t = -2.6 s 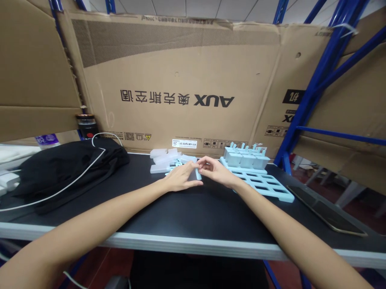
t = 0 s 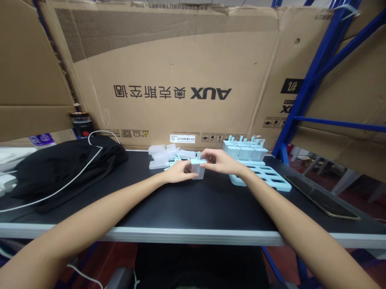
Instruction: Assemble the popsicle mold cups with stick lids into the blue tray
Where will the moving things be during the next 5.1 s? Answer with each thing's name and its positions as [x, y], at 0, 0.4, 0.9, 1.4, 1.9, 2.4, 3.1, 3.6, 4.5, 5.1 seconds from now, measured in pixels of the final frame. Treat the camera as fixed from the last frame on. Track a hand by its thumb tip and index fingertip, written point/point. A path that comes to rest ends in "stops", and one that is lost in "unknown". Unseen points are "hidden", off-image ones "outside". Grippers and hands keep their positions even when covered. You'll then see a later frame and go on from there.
translucent mold cup with blue lid: [198, 169] [225, 155] [236, 156] stops
blue popsicle stick: [198, 156] [229, 140] [240, 140] [241, 140] [240, 141] hidden hidden hidden hidden hidden
translucent mold cup: [188, 154] [188, 154] [188, 154] [188, 154] [188, 154] [188, 154] [188, 154] [190, 154] [204, 153] [205, 160]
left hand: [198, 175]/[199, 169] [197, 174]/[197, 172] [197, 174]/[196, 174] [196, 174]/[196, 174] [196, 174]/[196, 174] [195, 176]/[197, 175] [187, 167]/[187, 164] [189, 169]/[193, 166] [193, 172]/[193, 168] [192, 172]/[193, 170]
right hand: [201, 165]/[201, 161] [231, 151]/[232, 146] [241, 154]/[244, 149] [246, 155]/[244, 151] [238, 153]/[244, 154] [237, 141]/[240, 143] [195, 164]/[194, 157] [192, 154]/[197, 152] [202, 150]/[209, 150] [203, 162]/[207, 155]

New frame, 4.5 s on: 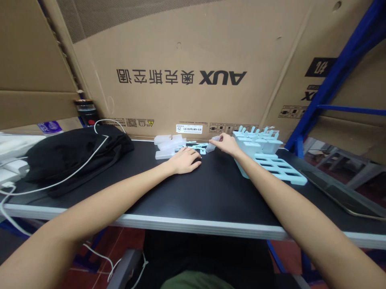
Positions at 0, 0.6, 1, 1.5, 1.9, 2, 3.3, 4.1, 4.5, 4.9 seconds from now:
translucent mold cup: [213, 144] [214, 151] [215, 156] [217, 156] [217, 141] [214, 141] [211, 151] [204, 155] stops
blue slotted lid: [203, 151] [203, 151] [203, 151] [203, 151] [203, 151] [203, 151] [205, 162] stops
left hand: [201, 163]/[201, 159] [200, 163]/[201, 161] [200, 163]/[200, 161] [200, 170]/[202, 170] [199, 165]/[204, 162] [200, 165]/[205, 160] [203, 166]/[199, 163] [200, 165]/[199, 157] stops
right hand: [210, 141]/[218, 141] [211, 153]/[216, 147] [215, 160]/[215, 152] [222, 158]/[215, 151] [222, 144]/[215, 138] [221, 144]/[213, 139] [216, 151]/[208, 147] [206, 155]/[196, 146] [209, 152]/[196, 144] [207, 152]/[198, 141]

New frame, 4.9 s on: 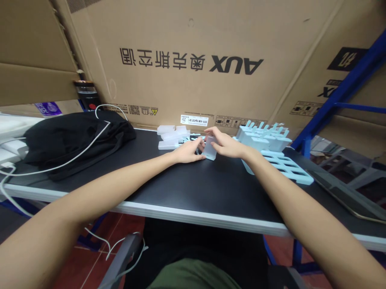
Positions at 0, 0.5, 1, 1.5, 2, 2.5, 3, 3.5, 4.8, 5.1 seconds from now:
translucent mold cup: [210, 149] [210, 149] [209, 148] [210, 148] [213, 149] [225, 139] [234, 144] [230, 137] [292, 124] [281, 145]
blue slotted lid: [210, 157] [209, 157] [209, 157] [209, 158] [211, 159] [218, 145] [227, 153] [217, 136] [299, 112] [285, 138]
blue popsicle stick: hidden hidden hidden hidden hidden [205, 157] [211, 146] [209, 137] [305, 103] [291, 132]
left hand: [206, 158]/[204, 148] [207, 158]/[202, 149] [207, 159]/[203, 148] [208, 160]/[203, 148] [202, 156]/[198, 152] [200, 155]/[204, 157] [206, 149]/[204, 146] [205, 144]/[201, 140] [206, 154]/[202, 154] [204, 155]/[200, 156]
right hand: [213, 145]/[205, 133] [209, 150]/[205, 138] [207, 152]/[205, 139] [207, 154]/[207, 145] [212, 156]/[210, 146] [225, 142]/[226, 135] [235, 149]/[235, 142] [228, 141]/[234, 134] [291, 122]/[296, 109] [290, 144]/[286, 138]

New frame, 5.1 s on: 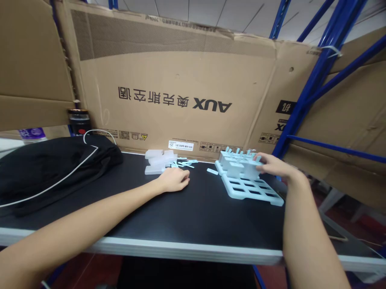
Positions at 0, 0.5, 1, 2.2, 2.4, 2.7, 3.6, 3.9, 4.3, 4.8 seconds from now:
blue slotted lid: [254, 163] [248, 165] stops
translucent mold cup: [154, 170] [154, 170] [154, 170] [168, 162] [168, 162] [165, 165] [167, 164] [168, 161] [170, 159] [172, 159]
blue slotted lid: [212, 171] [212, 171] [212, 171] [205, 176] [203, 175] [203, 176] [203, 180] stops
left hand: [189, 179]/[185, 180] [189, 180]/[186, 181] [189, 180]/[187, 182] [167, 169]/[166, 167] [167, 170]/[169, 166] [163, 170]/[165, 165] [166, 171]/[168, 164] [165, 168]/[170, 161] [169, 164]/[175, 155] [173, 164]/[177, 158]
right hand: [258, 168]/[255, 163] [251, 173]/[246, 167] [249, 179]/[245, 171] [207, 177]/[204, 173] [205, 178]/[202, 172] [198, 175]/[197, 174] [201, 165]/[201, 164] [202, 156]/[203, 156] [197, 161]/[197, 161] [184, 176]/[180, 170]

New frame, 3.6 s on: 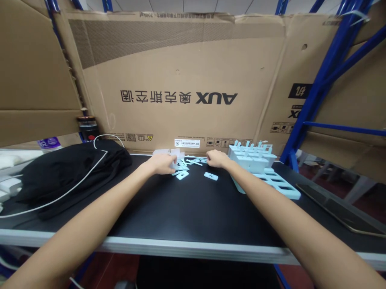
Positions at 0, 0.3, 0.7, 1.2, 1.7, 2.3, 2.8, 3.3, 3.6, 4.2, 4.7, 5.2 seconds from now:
translucent mold cup: [174, 163] [175, 160] [177, 158] [179, 158] [186, 171] [191, 166] [190, 170] [184, 162] [187, 163] [196, 170] stops
blue slotted lid: hidden hidden hidden hidden [198, 172] [196, 163] [193, 162] [185, 154] [190, 159] [197, 164] stops
blue popsicle stick: hidden hidden hidden hidden hidden hidden hidden hidden [194, 170] [214, 162] [210, 152] [209, 159]
left hand: [174, 171]/[175, 163] [172, 167]/[177, 160] [176, 163]/[181, 154] [180, 163]/[183, 156] [190, 178]/[190, 171] [199, 172]/[196, 156] [194, 163]/[194, 161] [190, 157]/[186, 158] [190, 164]/[188, 158] [199, 174]/[199, 156] [200, 172]/[199, 163] [200, 172]/[198, 163]
right hand: [209, 162]/[209, 161] [209, 152]/[210, 152] [205, 158]/[205, 158] [192, 174]/[188, 169] [200, 174]/[199, 169] [199, 161]/[194, 163] [196, 159]/[193, 164] [194, 181]/[195, 179] [201, 175]/[201, 174] [212, 162]/[213, 162] [208, 150]/[207, 154] [205, 161]/[202, 153]

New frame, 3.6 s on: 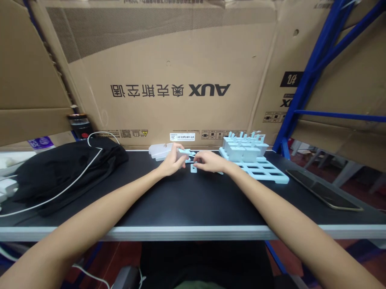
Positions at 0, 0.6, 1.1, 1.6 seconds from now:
translucent mold cup: [182, 156] [191, 161] stops
blue slotted lid: [185, 152] [192, 156] stops
blue popsicle stick: [189, 162] [209, 154] [203, 144] [203, 150]
left hand: [185, 157]/[183, 150] [194, 165]/[194, 148] [195, 163]/[194, 155] [195, 163]/[193, 155]
right hand: [196, 166]/[197, 165] [207, 153]/[208, 154] [201, 142]/[201, 145] [200, 153]/[196, 145]

